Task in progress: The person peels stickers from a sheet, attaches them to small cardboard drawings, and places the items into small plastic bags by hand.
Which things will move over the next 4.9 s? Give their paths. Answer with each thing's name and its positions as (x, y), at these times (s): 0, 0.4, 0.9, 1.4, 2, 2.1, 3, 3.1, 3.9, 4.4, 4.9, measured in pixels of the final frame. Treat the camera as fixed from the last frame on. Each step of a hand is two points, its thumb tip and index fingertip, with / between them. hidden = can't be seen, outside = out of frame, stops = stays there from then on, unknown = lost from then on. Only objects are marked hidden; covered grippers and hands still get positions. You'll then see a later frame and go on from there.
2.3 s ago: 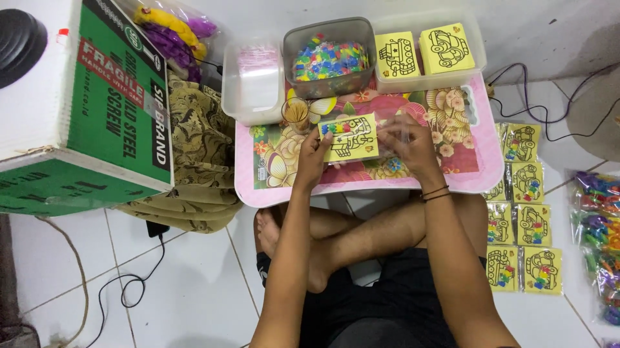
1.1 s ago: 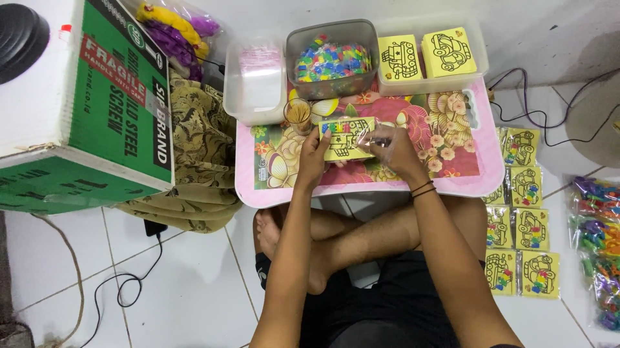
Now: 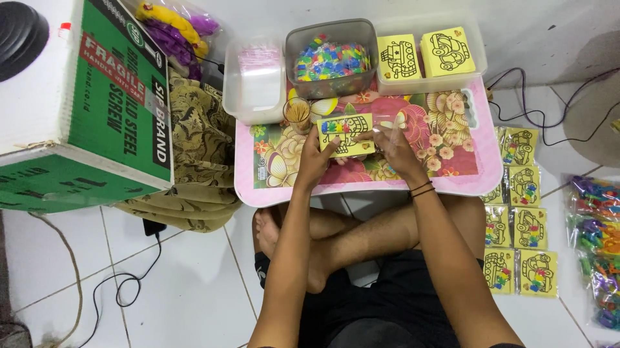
bagged yellow tank card with colorful pieces: (347, 135) (343, 132) (341, 129) (368, 135) (361, 155) (360, 155) stops
left hand: (339, 138)/(334, 126) (333, 136)/(327, 125) (331, 134)/(324, 124) (330, 132)/(341, 135) (337, 138)/(334, 133) (336, 138)/(338, 132) (341, 140)/(338, 118) (343, 141)/(340, 116) (338, 138)/(330, 110) (341, 141)/(337, 118) (338, 139)/(334, 119)
right hand: (376, 132)/(356, 140) (377, 133)/(400, 100) (376, 128)/(406, 95) (396, 119)/(434, 94) (377, 130)/(399, 98) (377, 130)/(393, 103) (376, 131)/(373, 121) (376, 131)/(373, 120) (371, 144)/(373, 113) (372, 140)/(368, 120) (370, 135)/(370, 127)

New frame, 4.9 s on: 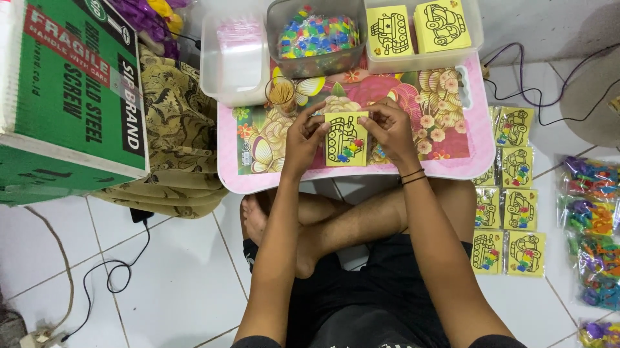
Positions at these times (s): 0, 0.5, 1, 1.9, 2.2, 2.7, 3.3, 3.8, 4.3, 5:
bagged yellow tank card with colorful pieces: (346, 139) (350, 133) (350, 132) (352, 125) (363, 121) (451, 139) (545, 182) (538, 178) (520, 161) (525, 168)
left hand: (327, 125)/(323, 104) (331, 123)/(328, 105) (330, 124)/(325, 116) (331, 128)/(330, 111) (331, 127)/(332, 114) (331, 127)/(335, 121) (340, 129)/(344, 126) (336, 126)/(341, 123) (333, 124)/(336, 122) (332, 124)/(334, 120)
right hand: (361, 120)/(361, 111) (364, 113)/(367, 119) (371, 103)/(369, 117) (368, 112)/(370, 103) (378, 106)/(386, 92) (481, 132)/(496, 121) (570, 182)/(579, 182) (559, 177)/(566, 172) (526, 175)/(542, 155) (539, 180)/(549, 160)

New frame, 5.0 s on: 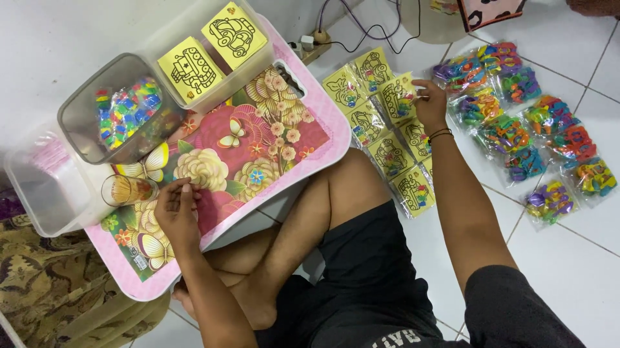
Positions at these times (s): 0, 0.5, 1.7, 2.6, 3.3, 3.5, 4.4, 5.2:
bagged yellow tank card with colorful pieces: (399, 98) (363, 123) (359, 123) hidden hidden hidden (345, 143) (345, 143)
small clear plastic bag: hidden hidden hidden hidden hidden (66, 168) (165, 151) (192, 177)
left hand: (187, 184)/(187, 179) (184, 187)/(185, 182) (187, 183)/(189, 178) (184, 191)/(185, 183) (195, 191)/(198, 186) (194, 191)/(198, 187) (162, 192)/(181, 177) (171, 189)/(177, 189)
right hand: (416, 100)/(412, 81) (379, 123)/(370, 109) (363, 121)/(359, 109) (64, 146)/(26, 138) (98, 182)/(99, 179) (91, 180)/(86, 178) (183, 170)/(174, 143) (217, 138)/(194, 153)

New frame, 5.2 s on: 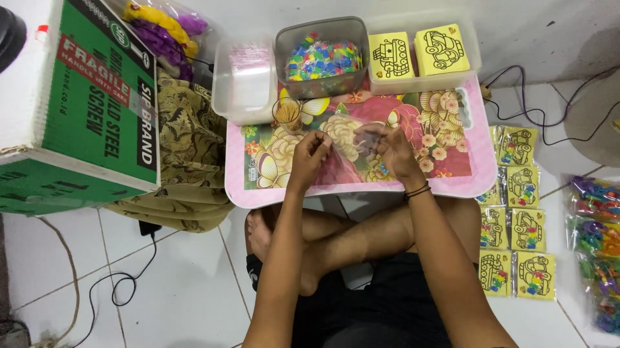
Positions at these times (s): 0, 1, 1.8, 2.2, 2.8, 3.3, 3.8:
small clear plastic bag: (351, 143) (354, 140) (355, 140) (362, 140) (363, 148) (360, 149) (361, 142)
left hand: (329, 141)/(331, 144) (341, 150)/(339, 156) (344, 157)/(337, 155) (321, 141)/(341, 146) (344, 153)/(341, 152) (341, 148)/(338, 150) (342, 145)/(339, 150)
right hand: (400, 126)/(360, 127) (360, 136)/(365, 122) (361, 145)/(360, 136) (367, 145)/(373, 139) (391, 129)/(370, 117) (380, 129)/(372, 123) (388, 123)/(379, 138)

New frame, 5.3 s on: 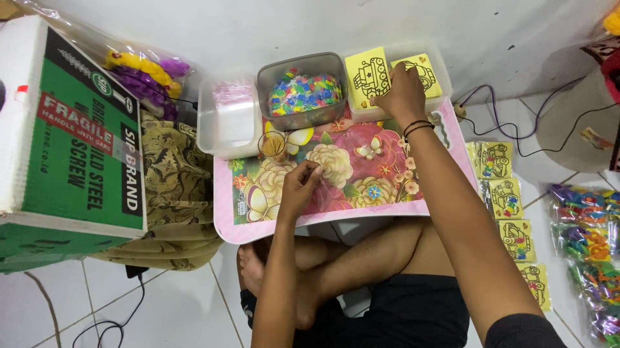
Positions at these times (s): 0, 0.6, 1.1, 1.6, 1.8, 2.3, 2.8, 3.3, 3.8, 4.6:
small clear plastic bag: (337, 176) (338, 177) (339, 174) (340, 177) (343, 176) (346, 178) (352, 177) (352, 176) (349, 171) (353, 166)
yellow card with tank drawing: (369, 78) (394, 63) (383, 139) (387, 146) (379, 155) (376, 166) (363, 177) (362, 172) (365, 163) (347, 168)
left hand: (320, 169)/(324, 173) (321, 172)/(323, 176) (321, 172)/(323, 177) (321, 174)/(324, 179) (322, 175)/(324, 180) (325, 177)/(327, 183) (327, 180)/(329, 184) (327, 178)/(329, 177) (323, 177)/(323, 169) (327, 180)/(325, 176)
right hand: (377, 100)/(394, 81) (400, 79)/(407, 66) (400, 135)/(411, 121) (407, 139)/(410, 131) (399, 143)/(403, 132) (393, 145)/(398, 133) (382, 151)/(386, 152) (366, 166)/(382, 143) (382, 151)/(387, 145) (378, 157)/(390, 140)

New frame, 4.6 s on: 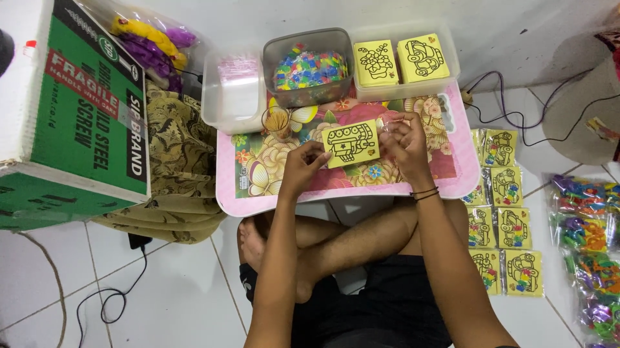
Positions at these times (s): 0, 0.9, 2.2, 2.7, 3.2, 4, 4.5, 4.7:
small clear plastic bag: (356, 142) (349, 142) (344, 138) (346, 138) (347, 140) (341, 137) (331, 143) (331, 144)
yellow card with tank drawing: (351, 143) (335, 145) (331, 141) (332, 141) (334, 142) (328, 142) (319, 147) (320, 148)
left hand: (330, 155)/(328, 152) (328, 151)/(323, 153) (320, 149)/(319, 148) (322, 149)/(320, 148) (326, 150)/(323, 149) (320, 151)/(318, 151) (309, 155)/(306, 155) (310, 156)/(308, 156)
right hand: (382, 133)/(395, 117) (380, 139)/(386, 119) (390, 127)/(397, 113) (392, 126)/(397, 113) (387, 135)/(396, 114) (403, 127)/(409, 112) (383, 100)/(392, 85) (351, 66)/(355, 51)

